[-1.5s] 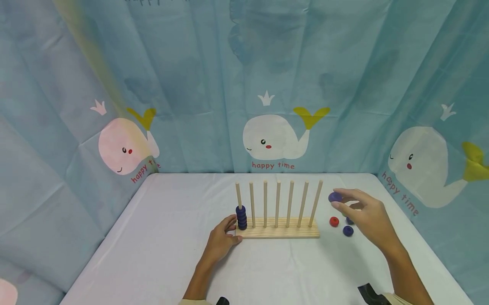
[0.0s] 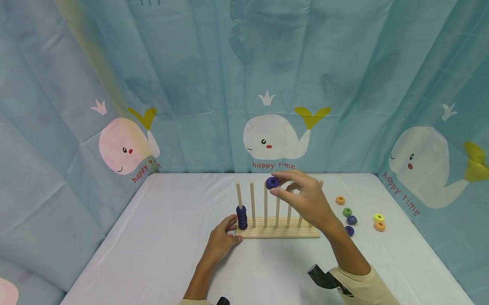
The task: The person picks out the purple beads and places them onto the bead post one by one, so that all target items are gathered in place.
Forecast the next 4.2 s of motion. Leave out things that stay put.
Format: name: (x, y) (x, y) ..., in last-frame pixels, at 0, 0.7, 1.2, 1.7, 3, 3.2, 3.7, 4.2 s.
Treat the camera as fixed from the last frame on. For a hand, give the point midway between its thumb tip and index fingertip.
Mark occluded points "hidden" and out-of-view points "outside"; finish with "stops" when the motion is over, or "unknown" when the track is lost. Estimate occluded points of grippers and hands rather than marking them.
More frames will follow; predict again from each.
purple bead: (272, 183) (251, 184) (241, 185) (239, 182) (240, 205) stops
right hand: (268, 186) (247, 186) (237, 187) (233, 184) (249, 179) (257, 181) (280, 185) (306, 188)

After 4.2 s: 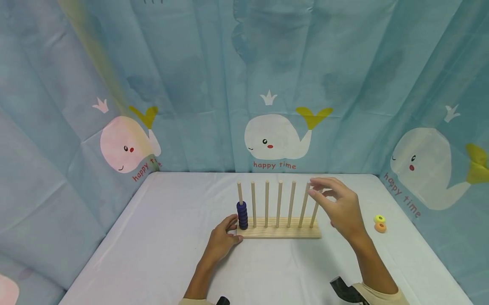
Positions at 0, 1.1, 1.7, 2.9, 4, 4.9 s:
purple bead: (353, 221) (353, 221) (353, 221) (353, 221) (355, 207) (348, 192)
right hand: (308, 189) (342, 191) (351, 198) (350, 217) (353, 206) (348, 193)

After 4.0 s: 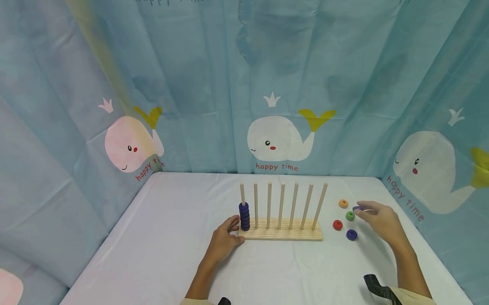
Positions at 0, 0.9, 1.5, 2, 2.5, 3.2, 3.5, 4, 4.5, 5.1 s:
purple bead: (358, 209) (351, 194) (337, 179) (315, 173) (293, 176) (269, 180) (261, 182) (249, 183) (245, 183) (243, 182)
right hand: (355, 208) (350, 195) (336, 181) (313, 176) (290, 178) (265, 183) (258, 185) (244, 185) (240, 185) (238, 184)

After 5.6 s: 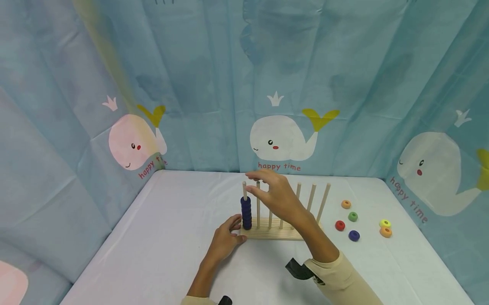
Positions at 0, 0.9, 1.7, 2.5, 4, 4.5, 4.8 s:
right hand: (242, 183) (270, 186) (304, 197) (338, 201) (348, 225) (350, 234) (349, 236)

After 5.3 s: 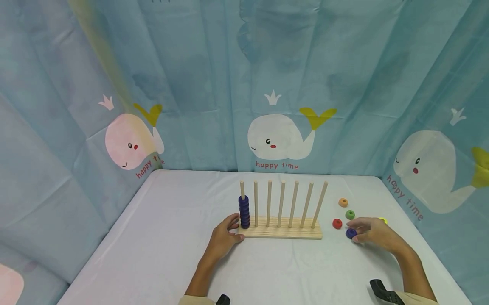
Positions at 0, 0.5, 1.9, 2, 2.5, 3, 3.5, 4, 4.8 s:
purple bead: (351, 233) (351, 229) (346, 191) (346, 188) (336, 177) (320, 176) (300, 177) (282, 179) (253, 181)
right hand: (347, 235) (347, 232) (345, 193) (344, 190) (335, 181) (318, 178) (298, 181) (279, 183) (249, 183)

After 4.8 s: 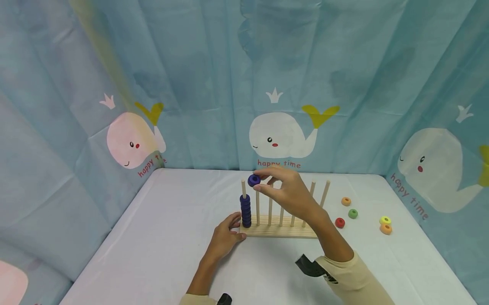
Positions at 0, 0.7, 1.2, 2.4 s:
purple bead: (254, 180) (245, 182) (244, 179) (244, 194)
right hand: (250, 183) (240, 183) (239, 181) (258, 180)

